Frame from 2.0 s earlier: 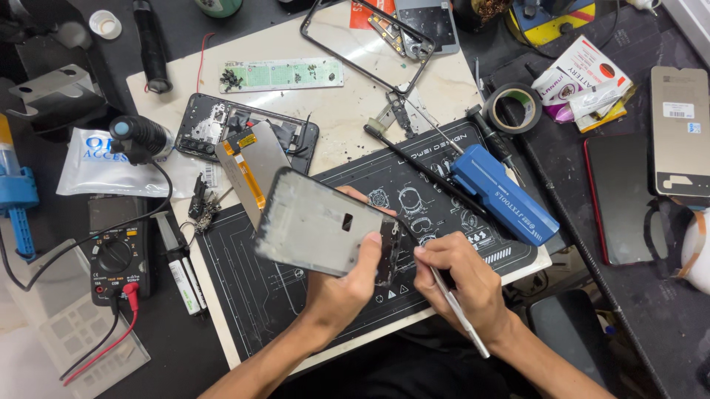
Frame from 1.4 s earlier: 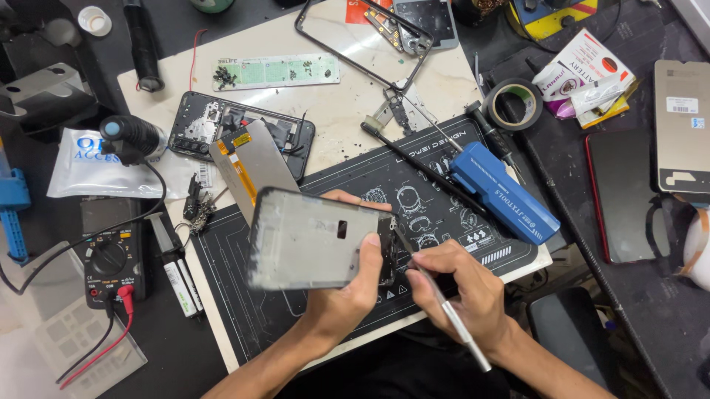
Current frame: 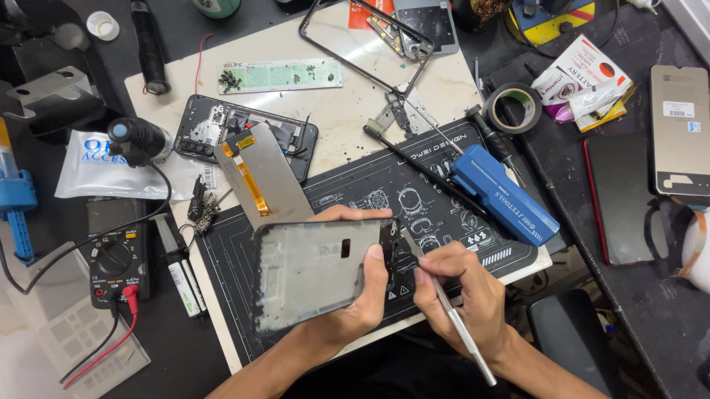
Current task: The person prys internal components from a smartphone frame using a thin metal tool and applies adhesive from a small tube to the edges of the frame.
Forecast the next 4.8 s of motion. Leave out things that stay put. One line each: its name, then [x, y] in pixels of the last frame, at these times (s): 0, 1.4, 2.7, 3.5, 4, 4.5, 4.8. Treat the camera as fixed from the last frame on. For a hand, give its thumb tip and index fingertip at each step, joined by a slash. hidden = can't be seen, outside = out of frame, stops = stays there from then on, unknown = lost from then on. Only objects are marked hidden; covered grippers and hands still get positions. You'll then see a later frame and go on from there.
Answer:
gray smartphone frame: [323, 272] [322, 267] [319, 275] [324, 275] [313, 257] [317, 227] [338, 227]
thin silver metal knife tool: [449, 310] [448, 311] [440, 338] [436, 322] [449, 308] [441, 296] [442, 302]
left hand: [378, 247]/[354, 210] [377, 248]/[354, 209] [374, 245]/[344, 213] [376, 246]/[346, 213] [369, 241]/[348, 204] [319, 237]/[368, 224] [271, 208]/[378, 215]
right hand: [417, 274]/[430, 262] [415, 271]/[427, 261] [405, 285]/[416, 279] [405, 273]/[417, 268] [420, 263]/[432, 253] [417, 260]/[426, 253] [417, 261]/[428, 259]

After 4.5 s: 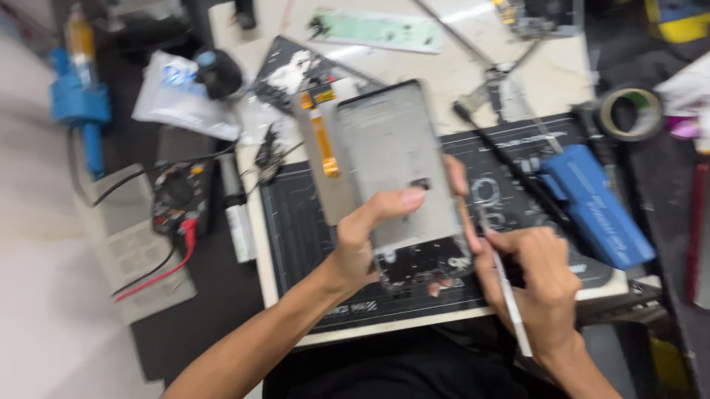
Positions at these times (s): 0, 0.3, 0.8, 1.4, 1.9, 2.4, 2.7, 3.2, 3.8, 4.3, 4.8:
gray smartphone frame: [404, 186] [426, 191] [432, 195] [427, 202] [424, 200] [426, 197] [455, 245] [453, 245] [457, 246] [461, 280] [448, 272]
thin silver metal knife tool: [505, 286] [503, 292] [502, 290] [503, 291] [502, 289] [503, 289] [503, 315] [505, 310] [507, 307] [572, 247] [560, 229]
left hand: [410, 196]/[456, 193] [362, 156]/[468, 187] [358, 143]/[472, 194] [354, 133]/[477, 230] [353, 131]/[472, 225] [357, 131]/[475, 225] [396, 157]/[508, 230] [397, 153]/[510, 239] [403, 154]/[522, 223] [479, 217]/[489, 296] [470, 215]/[467, 297]
right hand: [483, 243]/[497, 238] [482, 245]/[495, 244] [487, 243]/[496, 245] [484, 246]/[494, 240] [484, 248]/[495, 240] [484, 249]/[495, 244] [479, 263]/[493, 242] [462, 261]/[495, 236] [467, 263]/[497, 230] [503, 206]/[513, 190] [503, 193]/[497, 177]

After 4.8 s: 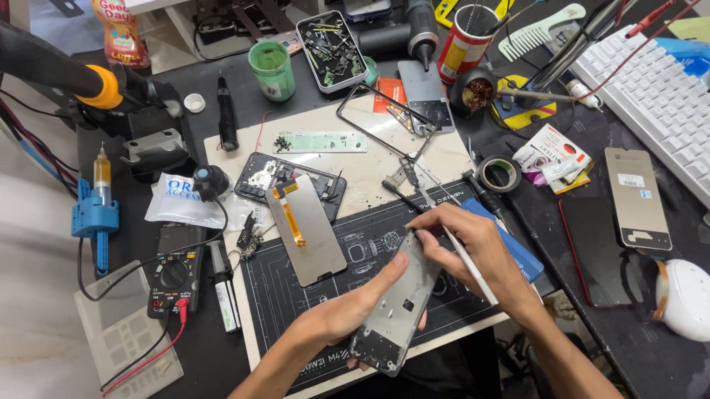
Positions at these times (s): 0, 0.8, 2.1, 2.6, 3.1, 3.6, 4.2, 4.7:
gray smartphone frame: [397, 303] [398, 298] [397, 298] [396, 304] [392, 300] [394, 300] [349, 224] [376, 213]
thin silver metal knife tool: [464, 254] [460, 253] [475, 242] [465, 259] [461, 260] [470, 248] [415, 265] [415, 265]
white and purple adhesive tube: [554, 173] [554, 173] [554, 173] [554, 173] [554, 173] [554, 173] [554, 173] [538, 158]
left hand: [401, 252]/[420, 325] [400, 256]/[416, 318] [380, 241]/[429, 309] [392, 255]/[412, 331] [393, 254]/[410, 325] [398, 260]/[420, 309] [370, 227]/[387, 211] [381, 191]/[416, 199]
right hand: [421, 235]/[415, 225] [422, 236]/[424, 225] [421, 230]/[420, 230] [420, 239]/[425, 229] [422, 245]/[421, 225] [418, 232]/[418, 232] [449, 213]/[436, 191] [545, 175]/[557, 138]

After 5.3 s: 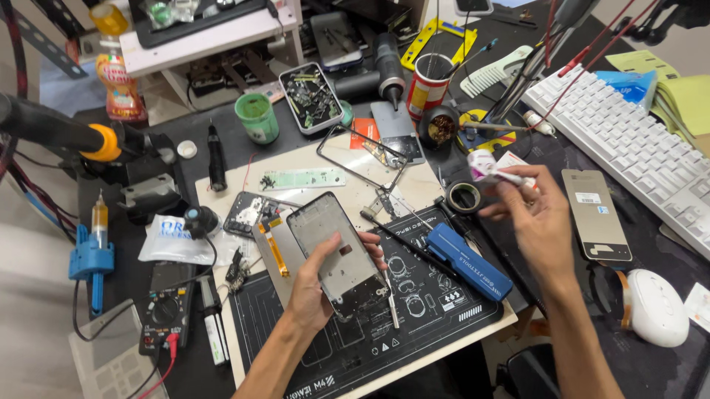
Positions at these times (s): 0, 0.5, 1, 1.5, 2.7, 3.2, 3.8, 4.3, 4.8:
gray smartphone frame: [336, 253] [310, 259] [297, 267] [305, 257] [299, 261] [299, 263] [302, 262] [306, 260] [309, 261]
white and purple adhesive tube: [497, 172] [377, 282] [356, 312] [370, 297] [396, 259] [380, 282] [378, 291] [388, 268] [384, 278]
left hand: [336, 237]/[375, 242] [300, 235]/[338, 239] [288, 244]/[317, 262] [292, 232]/[321, 227] [286, 234]/[317, 232] [283, 238]/[314, 246] [287, 239]/[321, 239] [293, 235]/[324, 235] [296, 237]/[327, 235]
right hand: [502, 182]/[499, 173] [378, 293]/[383, 270] [366, 301]/[358, 319] [365, 311]/[375, 295] [395, 270]/[402, 257] [379, 283]/[369, 283] [382, 291]/[373, 294] [391, 281]/[394, 263] [377, 288]/[384, 282]

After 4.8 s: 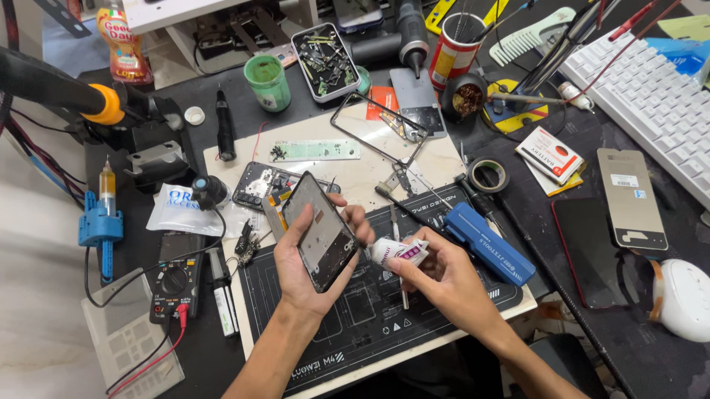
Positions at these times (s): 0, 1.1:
gray smartphone frame: [319, 231] [282, 215]
white and purple adhesive tube: [397, 253] [391, 318]
left hand: [307, 204]/[340, 204] [274, 193]/[310, 177]
right hand: [389, 262]/[396, 257] [401, 323]/[392, 314]

